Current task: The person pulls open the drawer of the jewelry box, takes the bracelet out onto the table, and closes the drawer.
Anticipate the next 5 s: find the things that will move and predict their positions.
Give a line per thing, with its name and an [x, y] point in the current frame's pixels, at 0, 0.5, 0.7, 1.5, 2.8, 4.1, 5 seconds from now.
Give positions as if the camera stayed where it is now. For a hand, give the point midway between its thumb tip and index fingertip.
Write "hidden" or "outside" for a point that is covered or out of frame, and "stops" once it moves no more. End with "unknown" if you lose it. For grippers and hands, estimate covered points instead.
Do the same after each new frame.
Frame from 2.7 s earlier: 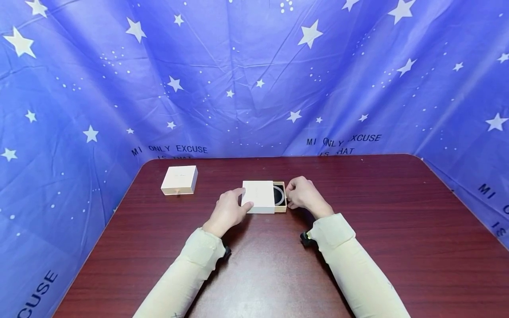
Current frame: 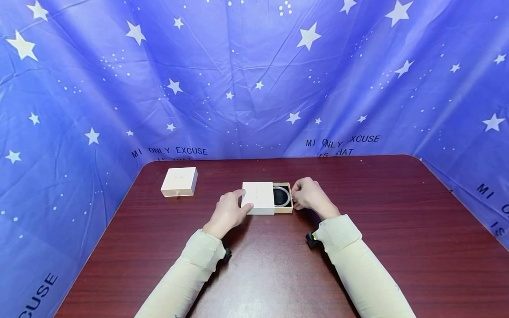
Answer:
right hand: [302, 197] [304, 197] [304, 197] [306, 197] [308, 197] stops

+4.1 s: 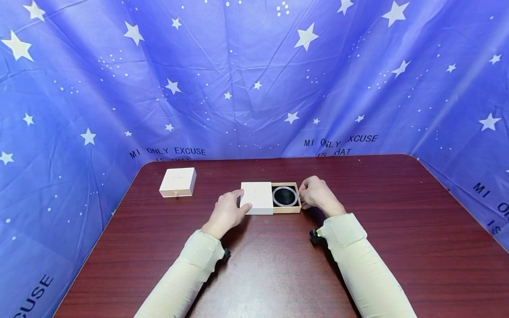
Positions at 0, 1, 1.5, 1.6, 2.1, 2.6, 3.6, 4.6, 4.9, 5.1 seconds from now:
right hand: [310, 197] [311, 197] [309, 191] [308, 190] [304, 185] [297, 185] [288, 190] [284, 194] stops

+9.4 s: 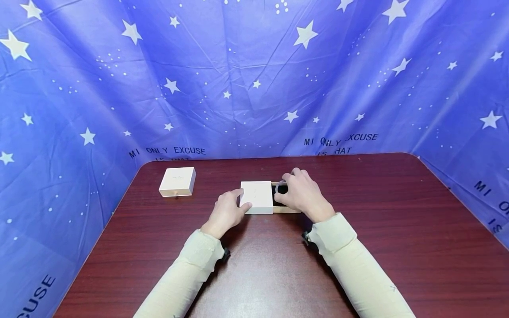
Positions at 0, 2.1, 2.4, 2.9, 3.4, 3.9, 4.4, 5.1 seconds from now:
pale translucent bangle bracelet: [287, 190] [308, 189] [310, 189] [314, 189] [314, 191] [314, 192] stops
right hand: [288, 190] [309, 190] [312, 190] [313, 191] [314, 192] [315, 194] stops

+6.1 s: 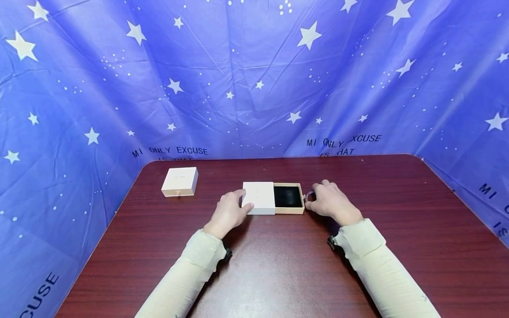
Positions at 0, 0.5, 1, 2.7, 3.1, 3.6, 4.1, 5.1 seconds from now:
right hand: [318, 198] [318, 198] [319, 189] [310, 191] stops

